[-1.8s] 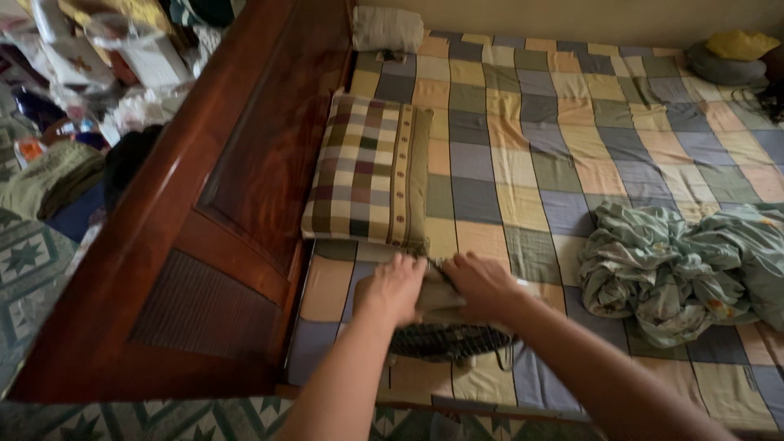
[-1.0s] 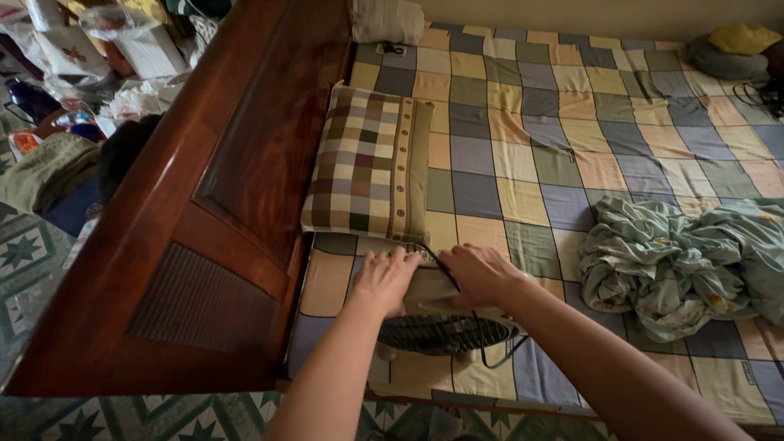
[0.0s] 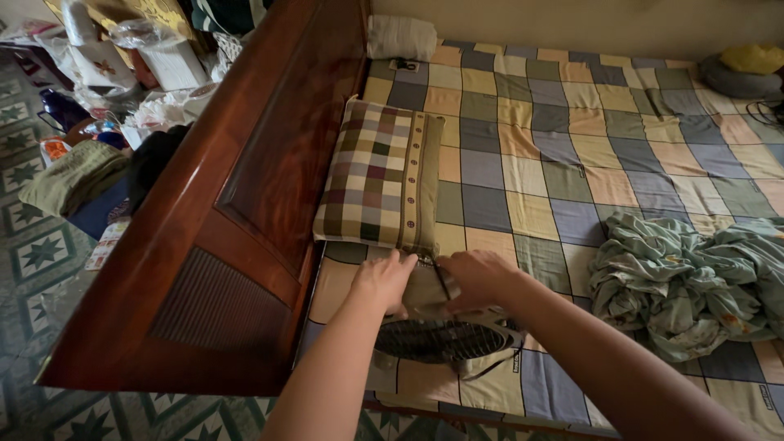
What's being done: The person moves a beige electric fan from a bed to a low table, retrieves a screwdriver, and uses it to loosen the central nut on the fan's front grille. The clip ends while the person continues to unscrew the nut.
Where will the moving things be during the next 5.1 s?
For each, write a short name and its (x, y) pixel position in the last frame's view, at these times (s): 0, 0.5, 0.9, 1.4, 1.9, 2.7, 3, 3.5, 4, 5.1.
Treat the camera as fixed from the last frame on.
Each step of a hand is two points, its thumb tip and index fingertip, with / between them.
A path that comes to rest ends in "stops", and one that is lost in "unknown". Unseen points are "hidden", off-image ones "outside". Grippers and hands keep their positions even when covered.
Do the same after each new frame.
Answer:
left hand: (400, 320)/(409, 259) (414, 313)/(399, 276) (419, 300)/(394, 272) (431, 260)/(401, 249) (443, 232)/(415, 236) (476, 240)/(454, 252) (445, 258)/(426, 262) (304, 315)/(320, 296) (3, 437)/(103, 378) outside
right hand: (450, 313)/(441, 265) (445, 303)/(443, 274) (437, 289)/(438, 265) (437, 272)/(446, 259) (432, 259)/(435, 256) (468, 259)/(465, 256) (456, 248)/(463, 240) (377, 276)/(387, 255) (215, 337)/(264, 332) outside

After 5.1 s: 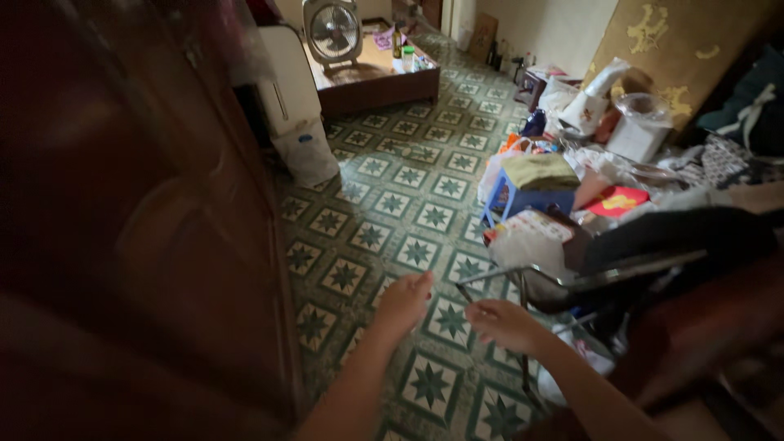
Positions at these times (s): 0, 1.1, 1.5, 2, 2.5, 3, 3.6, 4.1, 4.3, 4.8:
left hand: (429, 272)/(429, 291) (400, 175)/(404, 185) (394, 158)/(397, 172) (391, 126)/(394, 139) (398, 100)/(401, 113) (404, 58)/(406, 68) (385, 29)/(389, 40) (377, 14)/(380, 25) (374, 8)/(377, 17) (370, 3)/(372, 13)
right hand: (472, 312)/(470, 316) (469, 210)/(468, 215) (448, 190)/(447, 193) (438, 172)/(439, 176) (447, 150)/(449, 153) (446, 100)/(445, 104) (426, 77)/(426, 81) (414, 63)/(412, 67) (411, 70)/(410, 74) (405, 62)/(404, 66)

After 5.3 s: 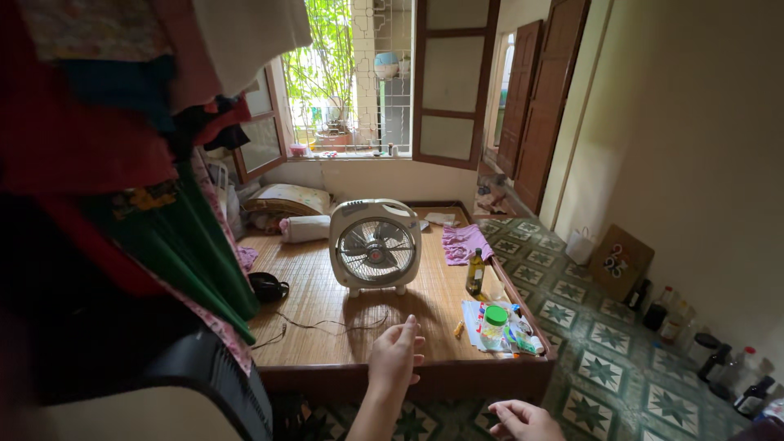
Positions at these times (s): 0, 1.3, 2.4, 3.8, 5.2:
yellow-handled screwdriver: (459, 328) (459, 328) (459, 328) (467, 346) (469, 301)
left hand: (411, 319)/(417, 332) (411, 276)/(416, 288) (422, 275)/(426, 286) (433, 309)/(435, 323) (434, 273)/(437, 283)
right hand: (497, 407)/(491, 410) (495, 330)/(492, 334) (471, 318)/(470, 324) (466, 355)/(467, 350) (463, 305)/(466, 302)

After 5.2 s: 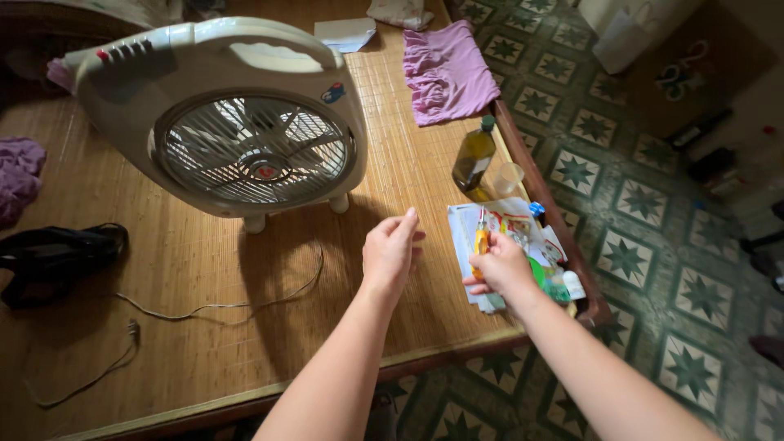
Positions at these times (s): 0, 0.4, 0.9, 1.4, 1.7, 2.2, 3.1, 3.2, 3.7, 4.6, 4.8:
yellow-handled screwdriver: (480, 245) (522, 240) (575, 230) (597, 207) (617, 212) (692, 226) outside outside outside hidden hidden
left hand: (415, 211)/(420, 224) (433, 212)/(441, 227) (442, 166)/(451, 183) (426, 140)/(440, 166) (440, 132)/(451, 158) (531, 101)/(533, 136) outside outside outside unknown
right hand: (470, 256)/(473, 239) (510, 247)/(507, 238) (568, 217)/(556, 222) (589, 197)/(575, 204) (612, 200)/(595, 211) (690, 208)/(670, 234) outside outside outside unknown

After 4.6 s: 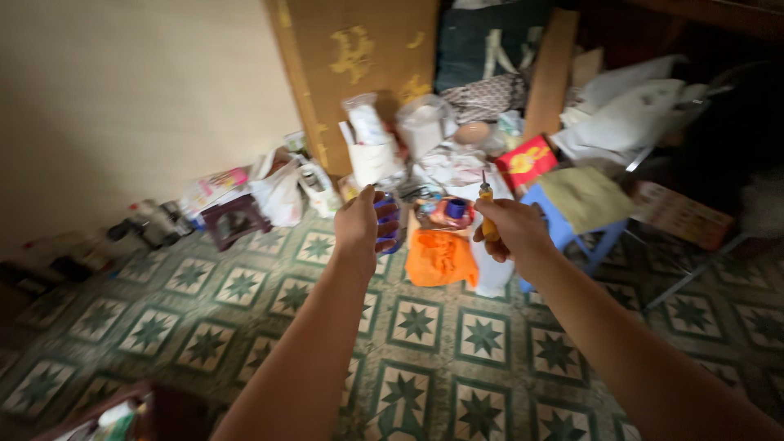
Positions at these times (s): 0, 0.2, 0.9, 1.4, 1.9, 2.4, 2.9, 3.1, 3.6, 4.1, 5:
yellow-handled screwdriver: (488, 212) (541, 211) (668, 240) (780, 264) outside outside outside outside outside outside outside
left hand: (371, 187)/(384, 196) (425, 180)/(436, 188) (549, 169)/(554, 181) (628, 153)/(632, 169) (700, 155)/(705, 168) outside outside outside outside outside outside
right hand: (481, 203)/(480, 217) (533, 201)/(530, 218) (664, 225)/(654, 236) outside/(770, 256) outside outside outside outside outside outside outside

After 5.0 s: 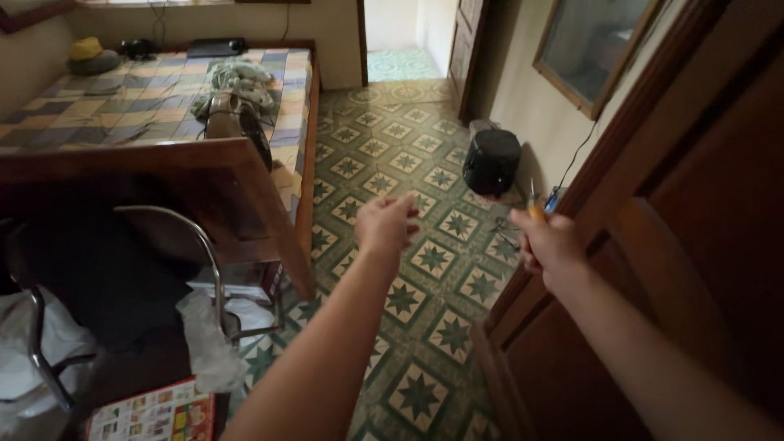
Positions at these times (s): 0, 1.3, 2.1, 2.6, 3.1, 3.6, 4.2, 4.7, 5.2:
yellow-handled screwdriver: (535, 212) (517, 51) (485, 16) outside outside outside outside outside (328, 14)
left hand: (411, 195)/(410, 203) (458, 53)/(458, 61) (437, 13)/(438, 19) outside outside outside outside outside outside
right hand: (515, 214)/(521, 222) (506, 54)/(507, 60) (477, 20)/(479, 23) outside/(463, 3) outside outside outside outside (318, 4)/(321, 17)

